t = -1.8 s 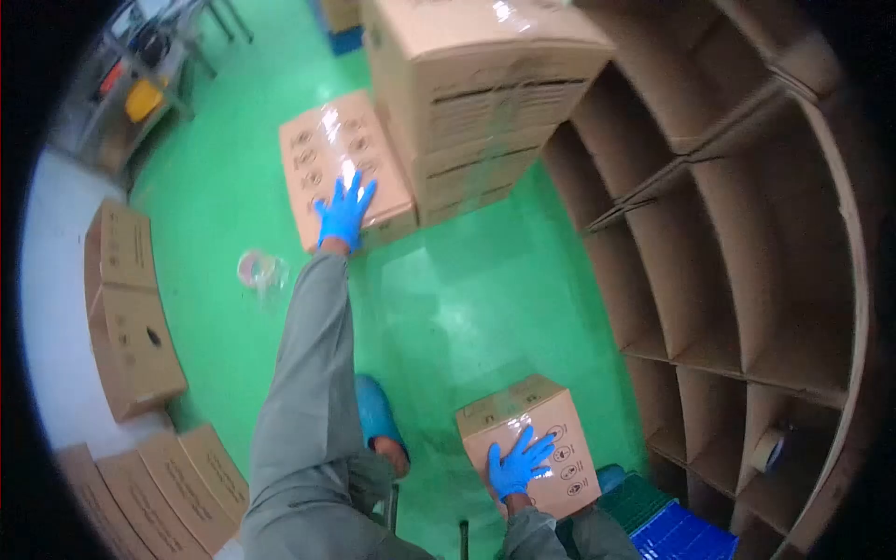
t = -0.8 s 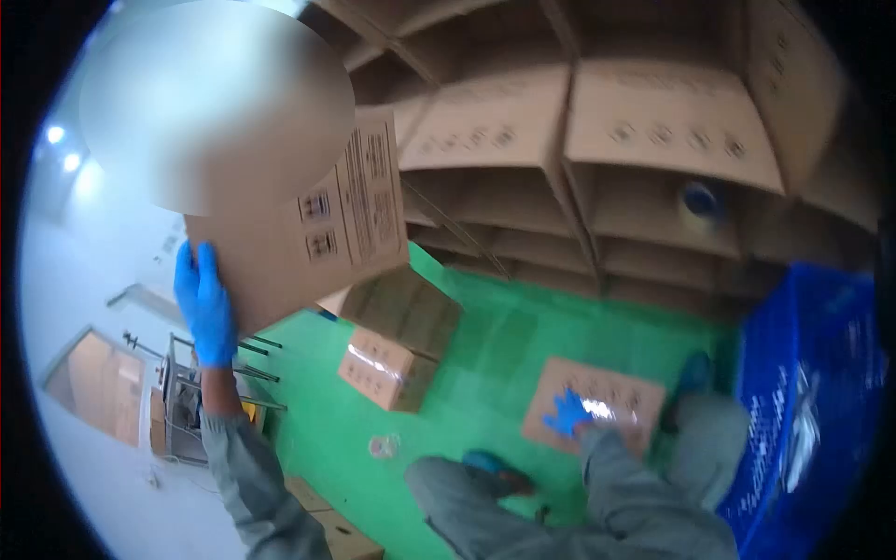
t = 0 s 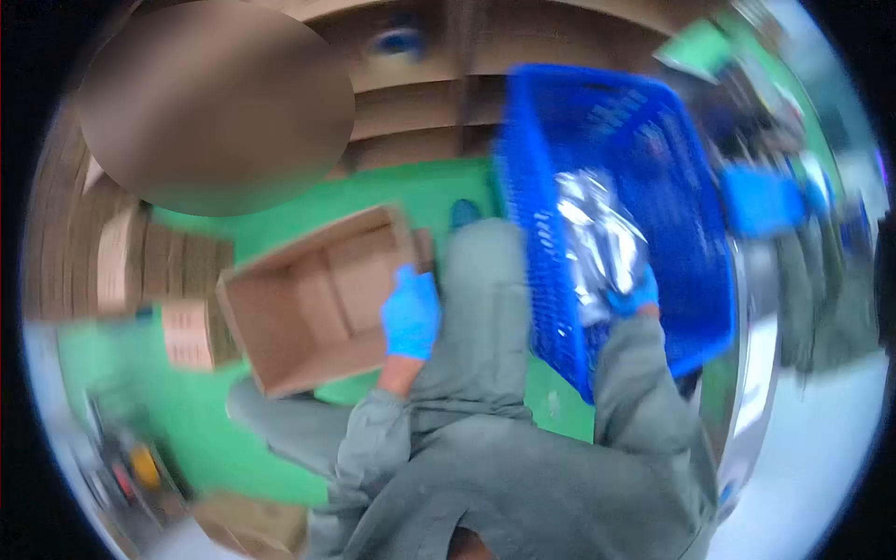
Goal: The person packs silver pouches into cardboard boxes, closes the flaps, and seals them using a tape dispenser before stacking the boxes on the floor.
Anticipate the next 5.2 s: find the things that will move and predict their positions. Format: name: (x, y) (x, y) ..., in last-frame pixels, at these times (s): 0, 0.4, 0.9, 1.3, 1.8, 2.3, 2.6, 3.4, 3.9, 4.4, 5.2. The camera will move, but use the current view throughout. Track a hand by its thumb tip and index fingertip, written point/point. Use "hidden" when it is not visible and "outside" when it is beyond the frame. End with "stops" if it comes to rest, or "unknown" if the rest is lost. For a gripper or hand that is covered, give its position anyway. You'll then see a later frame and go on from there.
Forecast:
cardboard box with flaps: (325, 300) (316, 294) (319, 286) (343, 275) (319, 283) (313, 287) (321, 288) (325, 278) (319, 284) (322, 280) (333, 275)
silver foil pouch: (610, 252) (662, 179) (283, 232) (331, 286) (331, 286) (331, 286) (331, 286) (331, 286) (331, 286) hidden hidden
silver foil pouch: hidden hidden (594, 233) (594, 233) (628, 207) (360, 181) (339, 264) (382, 277) stops
silver foil pouch: hidden hidden hidden hidden hidden hidden hidden (737, 191) (609, 103) (290, 285) (316, 290)
left hand: (425, 278)/(415, 279) (436, 336)/(419, 303) (430, 345)/(422, 314) (434, 332)/(419, 290) (432, 339)/(416, 300) (434, 338)/(417, 300) (433, 337)/(421, 303) (437, 326)/(419, 320) (437, 329)/(421, 321) (438, 337)/(429, 322) (431, 329)/(418, 326)
right hand: (606, 289)/(628, 262) (675, 174)/(694, 162) (256, 265)/(251, 248) (655, 184)/(649, 190) (634, 198)/(639, 188) (364, 145)/(368, 112) (318, 289)/(318, 262) (595, 291)/(580, 298) (639, 146)/(672, 119) (293, 340)/(286, 308) (598, 284)/(586, 286)

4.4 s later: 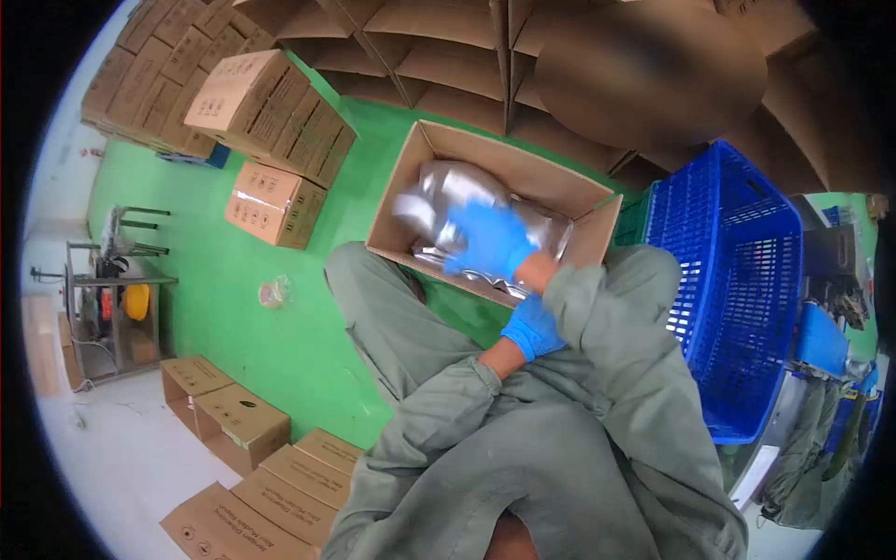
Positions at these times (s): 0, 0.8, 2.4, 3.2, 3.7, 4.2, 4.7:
cardboard box with flaps: (493, 217) (513, 220) (521, 227) (491, 222) (485, 223) (483, 219) (506, 209)
silver foil pouch: hidden (672, 319) (523, 249) stops
silver foil pouch: hidden hidden hidden (825, 331) (745, 345) (636, 114) (457, 212)
left hand: (570, 322)/(564, 305) (571, 312)/(561, 304) (551, 330)/(555, 297) (545, 323)/(538, 307) (534, 318)/(536, 309) (539, 328)/(534, 309) (491, 242)/(488, 178)
right hand: (449, 256)/(458, 222) (673, 346)/(660, 343) (736, 299)/(732, 302) (821, 369)/(814, 357) (755, 321)/(766, 323) (683, 170)/(714, 98) (581, 219)/(607, 179)

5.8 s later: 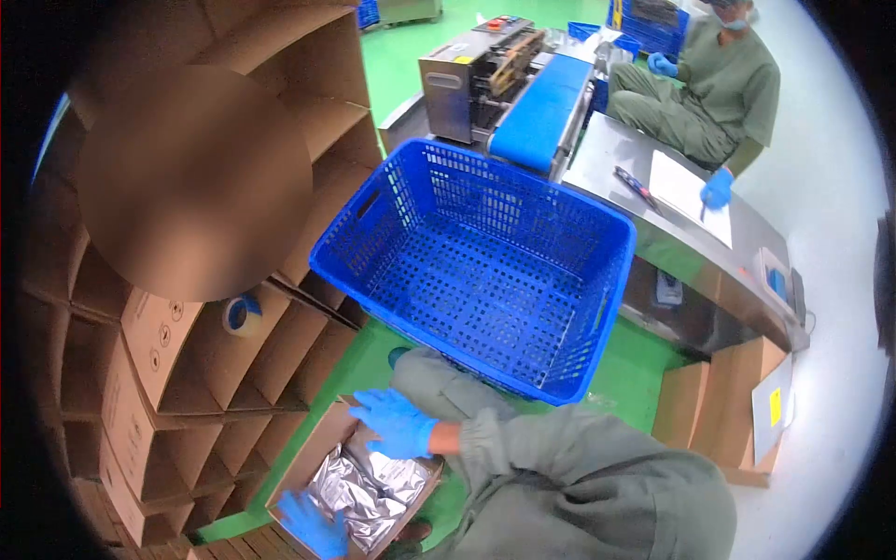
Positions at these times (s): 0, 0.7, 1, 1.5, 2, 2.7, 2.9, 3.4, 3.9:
left hand: (346, 512)/(300, 495) (309, 534)/(305, 539) (306, 536)/(309, 543) (307, 541)/(311, 549) (308, 533)/(304, 541) (309, 532)/(312, 545) (308, 531)/(316, 547) (310, 530)/(315, 538) (307, 530)/(317, 545)
right hand: (374, 440)/(359, 408) (458, 386)/(455, 340) (458, 386)/(456, 337) (455, 388)/(453, 345) (467, 386)/(468, 341) stops

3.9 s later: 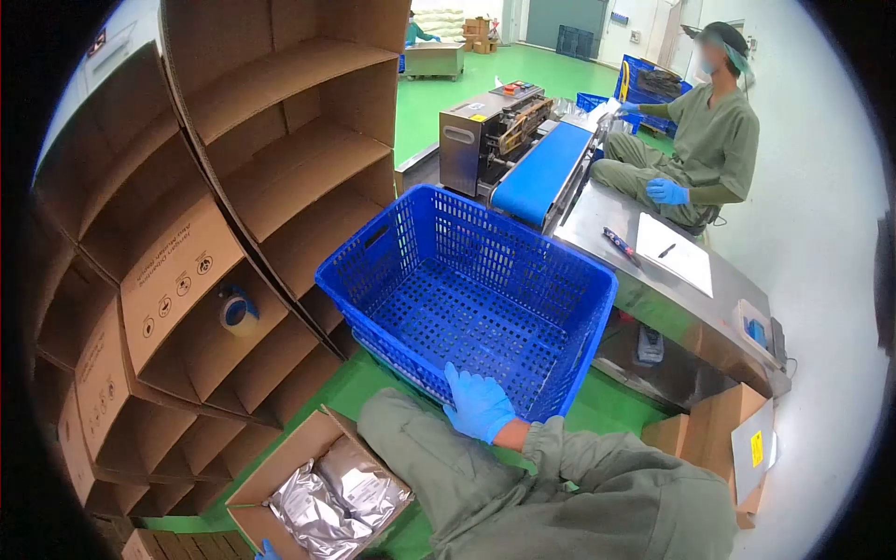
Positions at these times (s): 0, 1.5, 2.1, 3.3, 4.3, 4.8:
silver foil pouch: (602, 112) (602, 112) (602, 112) (602, 112) (602, 112) (578, 196)
right hand: (449, 407)/(454, 365) (449, 407)/(454, 366) (449, 406)/(454, 366) (449, 405)/(455, 364) (461, 382)/(484, 335) (610, 194)/(604, 209)

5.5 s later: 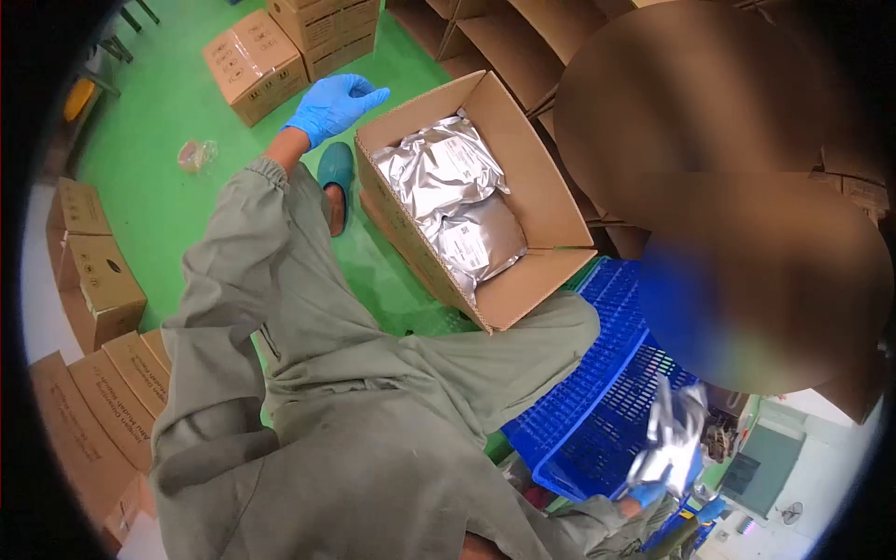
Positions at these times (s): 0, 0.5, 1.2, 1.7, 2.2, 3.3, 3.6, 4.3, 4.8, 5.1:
cardboard box with flaps: (473, 200) (473, 200) (477, 207) (446, 214) (420, 205) (443, 198) (438, 197) (429, 196) (432, 199) (449, 194)
silver foil pouch: (669, 438) (709, 389) (518, 237) (518, 237) (518, 237) hidden hidden hidden hidden hidden
left hand: (385, 93)/(366, 93) (407, 97)/(390, 81) (409, 123)/(398, 91) (411, 165)/(407, 148) (401, 256)/(403, 202) (489, 187)/(506, 154) (470, 186)/(484, 157) (439, 220)/(453, 186) (444, 219)/(454, 192) (453, 214)/(464, 187)
right hand: (666, 465)/(661, 455) (720, 419)/(745, 413) (537, 280)/(555, 279) (442, 279)/(475, 268) (500, 175)/(556, 157) (460, 210)/(483, 185) (459, 210)/(488, 182) (476, 115)/(460, 128) (440, 93)/(444, 100) (630, 121)/(635, 125)

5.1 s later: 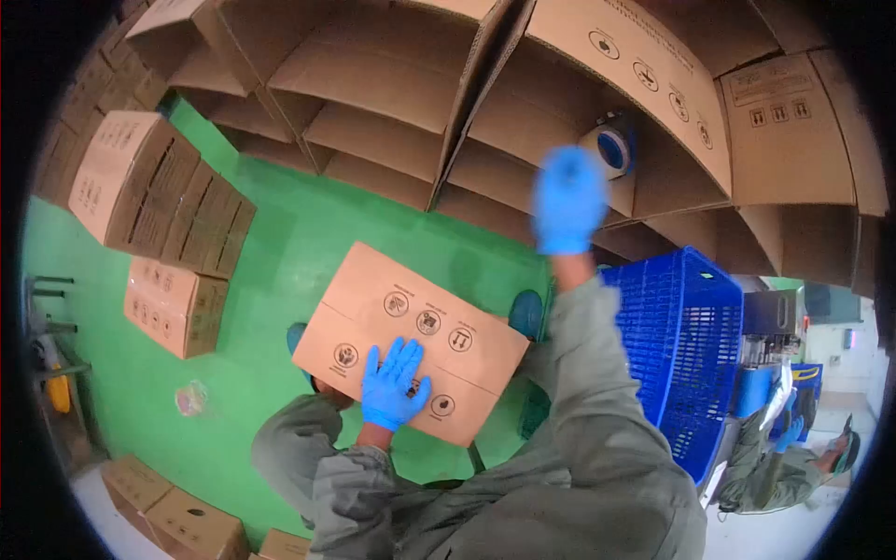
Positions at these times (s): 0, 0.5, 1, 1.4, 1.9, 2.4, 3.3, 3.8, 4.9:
cardboard box with flaps: (412, 343) (400, 350) (401, 350) (402, 351) (402, 351) (402, 346) (443, 357) (456, 365) (411, 346)
blue tape dispenser: (609, 147) (617, 205) (460, 396) (447, 397) (355, 347) (351, 337) (494, 401) (499, 405) (537, 366)
left hand: (426, 379)/(418, 348) (419, 381)/(413, 351) (416, 376)/(414, 348) (416, 358)/(427, 361) (284, 262)/(282, 270) (329, 296)/(323, 294) (370, 248)/(331, 240) (495, 406)/(497, 377) (431, 382)/(443, 366)
right hand: (541, 163)/(550, 161) (622, 217)/(627, 195) (457, 411)/(464, 367) (444, 415)/(453, 368) (352, 372)/(364, 310) (342, 348)/(350, 319) (494, 415)/(495, 385) (501, 409)/(497, 389) (543, 378)/(560, 364)

